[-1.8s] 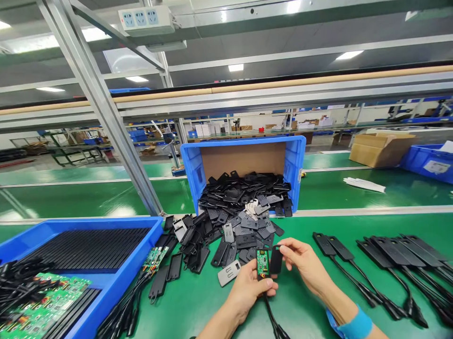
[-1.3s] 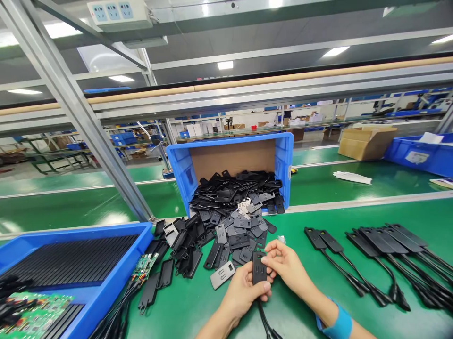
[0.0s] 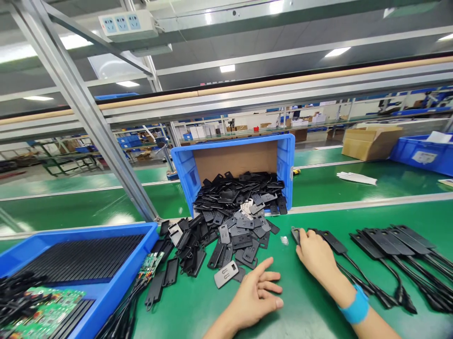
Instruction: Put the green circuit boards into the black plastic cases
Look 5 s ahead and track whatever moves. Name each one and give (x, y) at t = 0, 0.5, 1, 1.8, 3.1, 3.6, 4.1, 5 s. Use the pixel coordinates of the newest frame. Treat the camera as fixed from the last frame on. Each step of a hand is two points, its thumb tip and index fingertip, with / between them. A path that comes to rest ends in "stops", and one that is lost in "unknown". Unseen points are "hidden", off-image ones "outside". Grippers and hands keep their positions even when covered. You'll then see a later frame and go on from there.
black plastic case cover: (298, 236) (307, 239) stops
green circuit board with cables: hidden (148, 265) (141, 272) (260, 254) (255, 250) (254, 258) (251, 258) (251, 264)
black plastic case base with loop: hidden hidden hidden (164, 259) hidden (247, 258) (246, 259) (249, 263)
left hand: (285, 310)/(273, 259) (146, 281)/(155, 270) (134, 275)/(139, 270) (166, 264)/(166, 268) unknown
right hand: (302, 242)/(300, 233) (281, 253)/(276, 246) (274, 259)/(268, 258) (264, 264)/(262, 262) (267, 258)/(262, 249) (268, 264)/(256, 258) (266, 267)/(255, 258) (258, 277)/(265, 292)

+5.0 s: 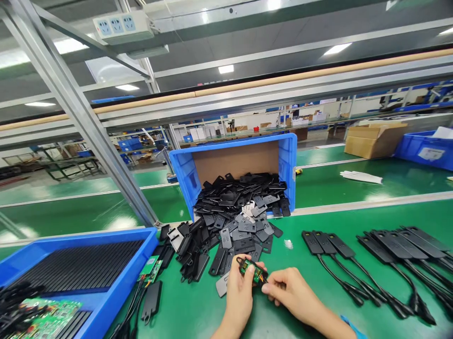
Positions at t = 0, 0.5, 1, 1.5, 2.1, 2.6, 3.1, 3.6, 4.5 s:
green circuit board with cables: (253, 271) (249, 272) (260, 279) (262, 282) (259, 275) (261, 269) (256, 265) (253, 260) (267, 276)
black plastic case base with loop: (252, 270) (249, 270) (258, 281) (259, 284) (257, 276) (260, 270) (255, 265) (252, 260) (266, 278)
black plastic case cover: hidden hidden hidden hidden hidden (256, 225) (253, 224) (269, 244) (277, 268)
left hand: (254, 264)/(251, 260) (251, 265)/(249, 261) (267, 281)/(270, 279) (268, 288)/(273, 288) (269, 277)/(266, 271) (272, 278)/(267, 268) (268, 271)/(261, 261) (266, 271)/(261, 260) (289, 296)/(271, 272)
right hand: (262, 284)/(269, 301) (260, 279)/(266, 297) (269, 275)/(263, 278) (269, 279)/(266, 281) (289, 241)/(289, 246) (252, 233)/(251, 222) (249, 231)/(251, 224) (272, 233)/(270, 233) (283, 260)/(278, 252)

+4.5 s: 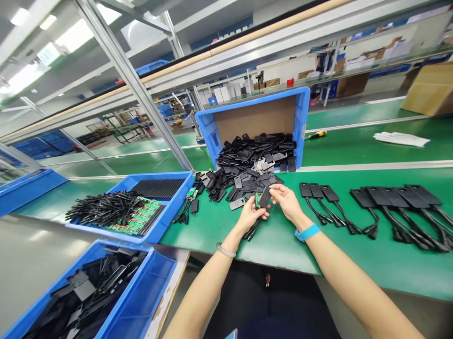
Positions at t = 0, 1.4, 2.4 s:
black plastic case base with loop: (258, 201) (264, 200) (263, 192)
left hand: (269, 209)/(263, 200) (272, 207)/(273, 201) (266, 207)/(264, 193)
right hand: (269, 191)/(269, 188) (267, 190)/(270, 191) (265, 198)/(266, 186)

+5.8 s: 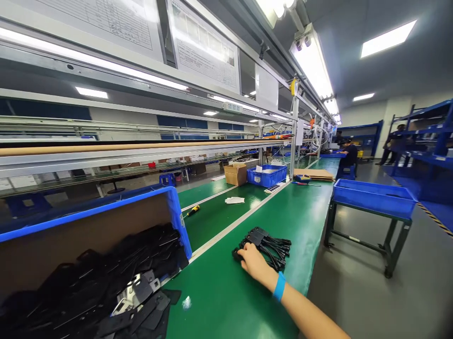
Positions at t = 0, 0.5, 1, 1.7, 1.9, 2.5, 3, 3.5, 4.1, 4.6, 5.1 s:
green circuit board with cables: hidden hidden hidden outside (147, 338) hidden hidden hidden hidden hidden hidden
right hand: (245, 262)/(239, 257) (215, 290)/(210, 284) outside outside outside unknown

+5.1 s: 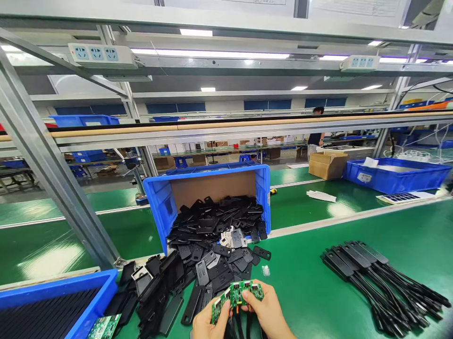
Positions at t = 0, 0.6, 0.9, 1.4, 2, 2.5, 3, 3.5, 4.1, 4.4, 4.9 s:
panel of green circuit boards with cables: (237, 296) (232, 300) (233, 301) (236, 296) (239, 299) (243, 301) (242, 298) (214, 292) outside outside outside
green circuit board with cables: hidden hidden hidden hidden hidden hidden hidden (245, 286) (236, 295) (236, 297) (232, 301)
left hand: (233, 299)/(233, 307) (226, 295)/(228, 291) (236, 306)/(235, 300) (231, 294)/(234, 292) (233, 296)/(237, 294) (248, 312)/(247, 304) (253, 327)/(239, 285) (226, 306)/(215, 277) outside outside (176, 323)/(184, 311)
right hand: (242, 290)/(242, 291) (244, 300)/(235, 296) (241, 298)/(232, 292) (240, 290)/(239, 293) (249, 288)/(243, 282) (237, 301)/(238, 292) (244, 290)/(239, 278) (242, 302)/(243, 312) (242, 303)/(240, 299) (243, 303)/(241, 299) (243, 305)/(238, 295)

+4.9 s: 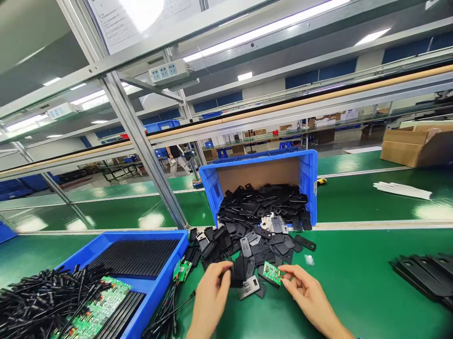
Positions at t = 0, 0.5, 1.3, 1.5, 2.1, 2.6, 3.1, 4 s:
green circuit board with cables: (273, 273) (273, 272) (268, 277) (267, 276) (267, 278) (268, 277) (270, 280) (274, 288)
black plastic case base with loop: (229, 271) (264, 271) (266, 276) (267, 276) (267, 275) (266, 274) (270, 281) (273, 288)
left hand: (228, 274)/(233, 269) (276, 281)/(271, 265) (268, 268)/(268, 266) (267, 268)/(264, 264) (266, 269)/(265, 265) (267, 271)/(266, 265) (277, 278)/(279, 274) (278, 296)/(287, 298)
right hand: (283, 279)/(278, 271) (283, 280)/(277, 272) (278, 290)/(282, 291) (277, 292)/(289, 306) (277, 287)/(281, 307) (277, 285)/(288, 305) (280, 283)/(280, 290) (280, 285)/(279, 291)

